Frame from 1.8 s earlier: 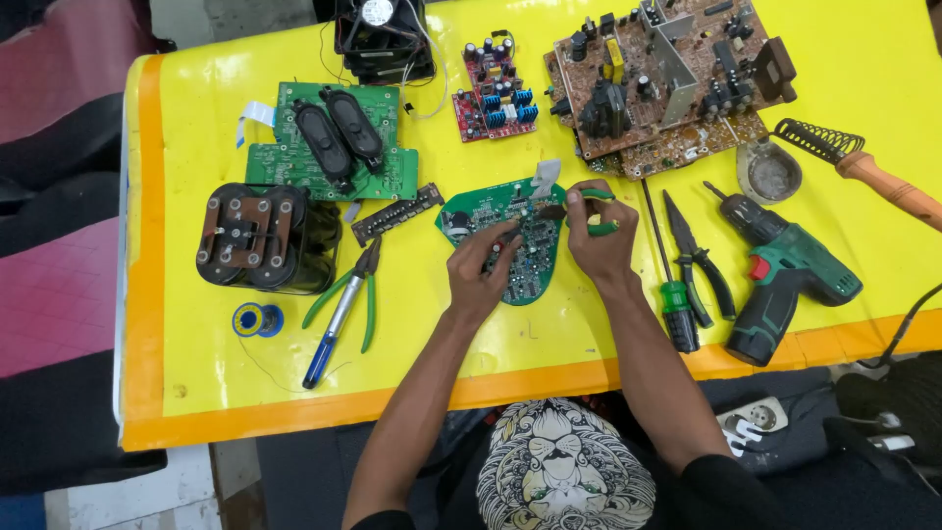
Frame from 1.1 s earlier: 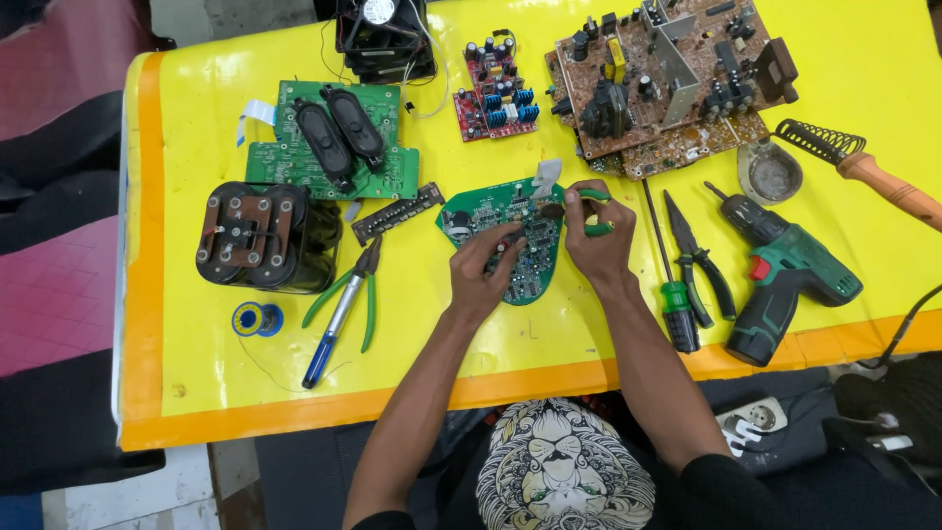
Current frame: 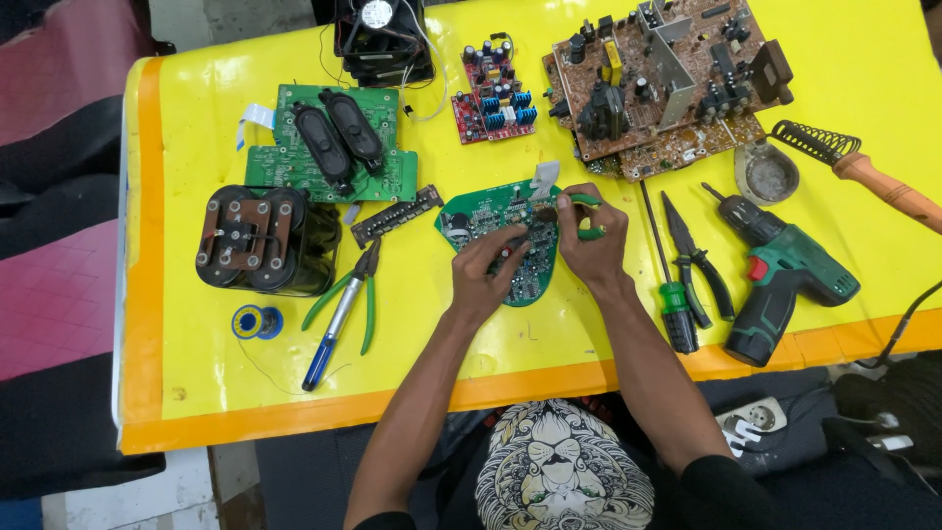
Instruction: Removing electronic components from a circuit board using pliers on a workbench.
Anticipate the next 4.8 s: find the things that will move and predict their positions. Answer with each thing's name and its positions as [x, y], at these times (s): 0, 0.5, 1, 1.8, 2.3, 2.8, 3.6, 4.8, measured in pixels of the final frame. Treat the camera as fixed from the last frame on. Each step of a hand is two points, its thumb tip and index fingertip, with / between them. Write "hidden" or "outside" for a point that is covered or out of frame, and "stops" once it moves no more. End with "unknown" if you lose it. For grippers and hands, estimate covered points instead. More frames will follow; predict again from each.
small red and black screwdriver: [506, 249] [502, 243] [508, 249] [502, 245] [494, 248] [499, 245] [499, 245] [475, 239]
left hand: [527, 242]/[527, 226] [518, 241]/[514, 224] [527, 242]/[527, 227] [520, 241]/[517, 226] [516, 249]/[513, 236] [518, 245]/[515, 233] [518, 243]/[515, 232] [497, 237]/[490, 226]

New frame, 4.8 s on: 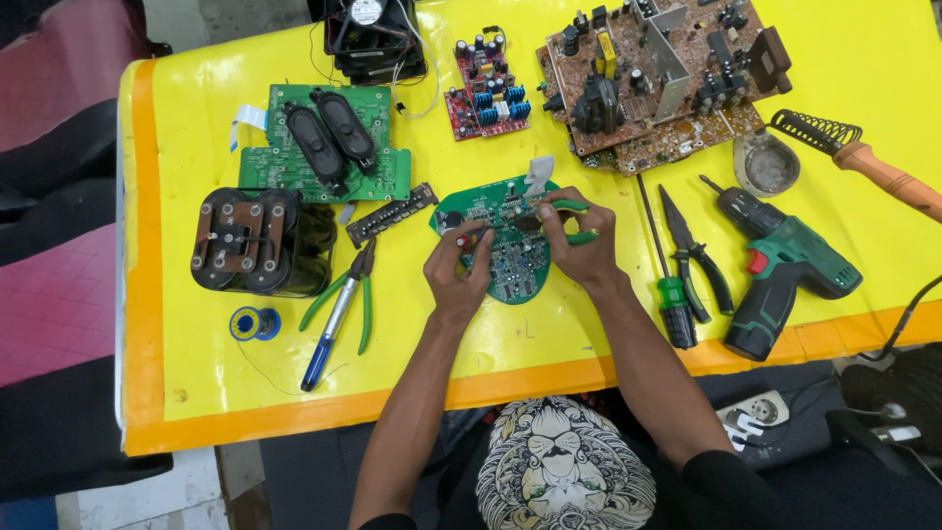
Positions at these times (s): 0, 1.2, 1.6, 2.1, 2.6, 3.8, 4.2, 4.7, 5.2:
green and yellow handled pliers: [551, 222] [548, 222] [545, 221] [530, 215] [528, 219] [517, 224] stops
small red and black screwdriver: [469, 237] [469, 234] [470, 232] [460, 230] [455, 229] stops
left hand: [491, 235]/[484, 224] [491, 234]/[483, 222] [490, 232]/[482, 219] [478, 230]/[471, 218] [471, 227]/[464, 214] [461, 225]/[452, 211] stops
right hand: [545, 200]/[539, 207] [542, 201]/[536, 209] [540, 201]/[535, 210] [518, 200]/[516, 197] [519, 203]/[516, 205] [506, 205]/[503, 204] stops

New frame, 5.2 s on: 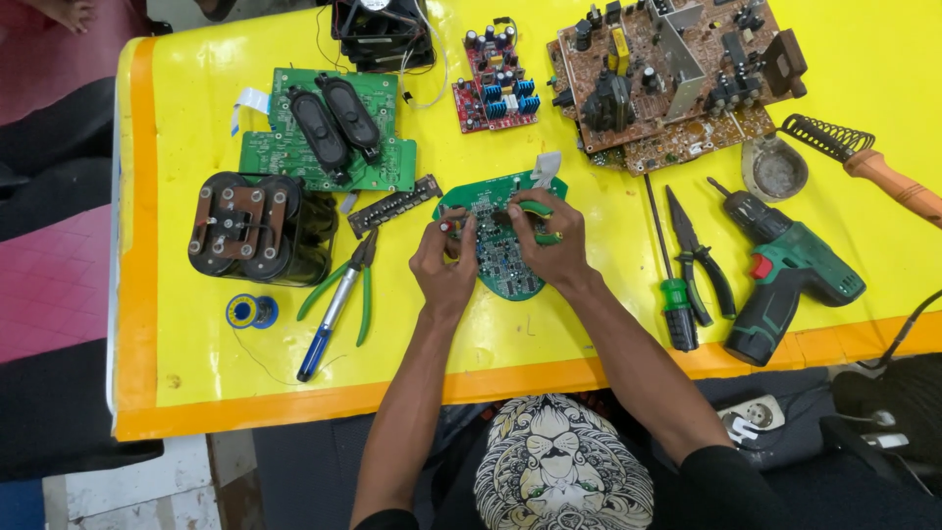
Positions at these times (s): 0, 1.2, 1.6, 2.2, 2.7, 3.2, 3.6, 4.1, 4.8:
green and yellow handled pliers: [524, 219] [521, 218] [527, 219] [522, 240] [527, 240] [522, 242] [534, 245] [531, 238] [541, 236]
left hand: [468, 224]/[462, 212] [461, 221]/[453, 209] [464, 223]/[456, 212] [467, 237]/[461, 223] [465, 238]/[461, 224] [473, 243]/[471, 229] stops
right hand: [514, 204]/[510, 203] [513, 203]/[507, 204] [521, 200]/[513, 202] [506, 222]/[505, 227] [513, 221]/[510, 228] [508, 228]/[506, 231] [520, 224]/[516, 233] [520, 216]/[516, 226] [529, 212]/[524, 222]

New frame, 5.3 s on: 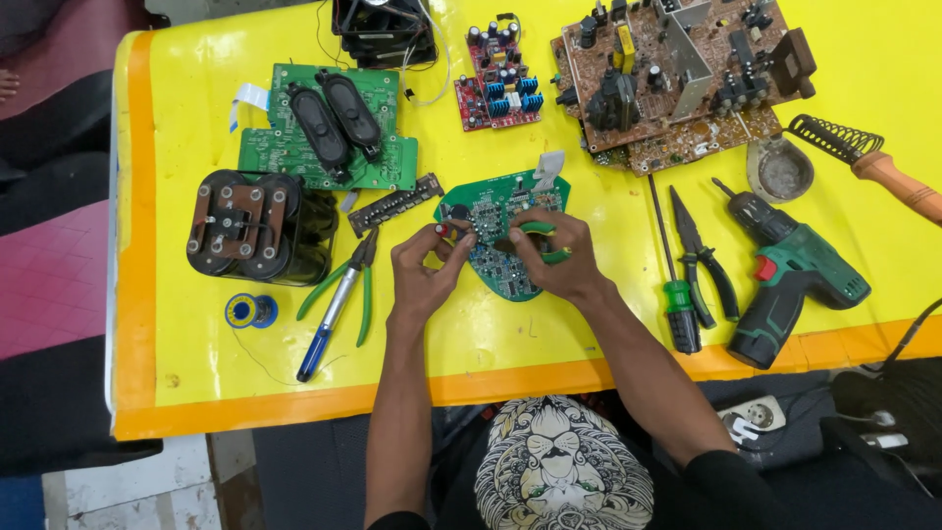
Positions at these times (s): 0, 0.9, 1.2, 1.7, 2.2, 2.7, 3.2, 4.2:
green and yellow handled pliers: [525, 243] [535, 229] [561, 238] [564, 287] [552, 265] [555, 268] [549, 269] [570, 267]
small red and black screwdriver: [452, 233] [441, 235] [451, 277] [484, 306] [469, 296] stops
left hand: [469, 241]/[466, 228] [464, 241]/[464, 230] [471, 274]/[472, 260] [501, 298]/[504, 282] [491, 289]/[487, 276] stops
right hand: [511, 229]/[509, 231] [535, 210]/[528, 212] [568, 239]/[560, 221] [553, 297]/[561, 274] [549, 252]/[537, 248] [553, 257]/[539, 251] [545, 262]/[535, 255] [571, 260]/[559, 254]

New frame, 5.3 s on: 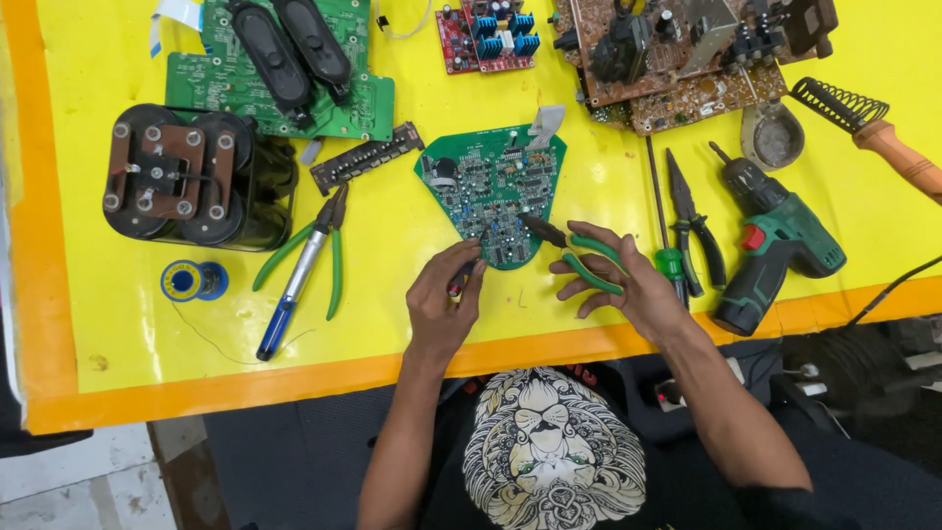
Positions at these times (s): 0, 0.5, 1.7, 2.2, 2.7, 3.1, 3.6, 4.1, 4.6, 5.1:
green and yellow handled pliers: [573, 247] [565, 287] [568, 281] [567, 279] [560, 275] [555, 274] [559, 270] [553, 272] [565, 261] [564, 256]
right hand: [632, 236]/[572, 228] [586, 294]/[568, 307] [575, 287]/[569, 315] [581, 288]/[574, 313] [572, 271]/[565, 303] [561, 275]/[554, 307] [568, 264]/[564, 300] [561, 272]/[555, 305] [576, 268]/[564, 300] [578, 261]/[570, 288]

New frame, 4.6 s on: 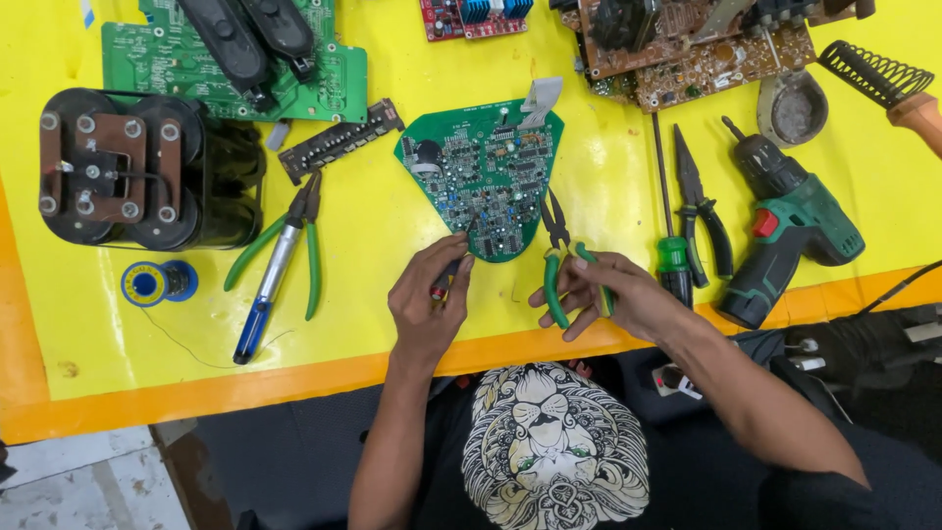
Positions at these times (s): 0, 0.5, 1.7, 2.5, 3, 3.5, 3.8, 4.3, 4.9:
green and yellow handled pliers: [562, 253] [561, 245] [522, 251] [508, 248] [504, 248] [486, 234] stops
small red and black screwdriver: [447, 275] [447, 274] [436, 273] [438, 272] [439, 276] [417, 261] stops
left hand: [472, 258]/[466, 247] [472, 256]/[467, 245] [458, 258]/[452, 250] [460, 257]/[454, 249] [460, 257]/[456, 249] [434, 249]/[427, 240] [440, 244]/[433, 235] stops
right hand: [574, 261]/[561, 295] [576, 251]/[567, 280] [540, 257]/[530, 286] [522, 248]/[511, 280] [515, 254]/[508, 283] [499, 241]/[489, 268] [495, 233]/[483, 260] stops

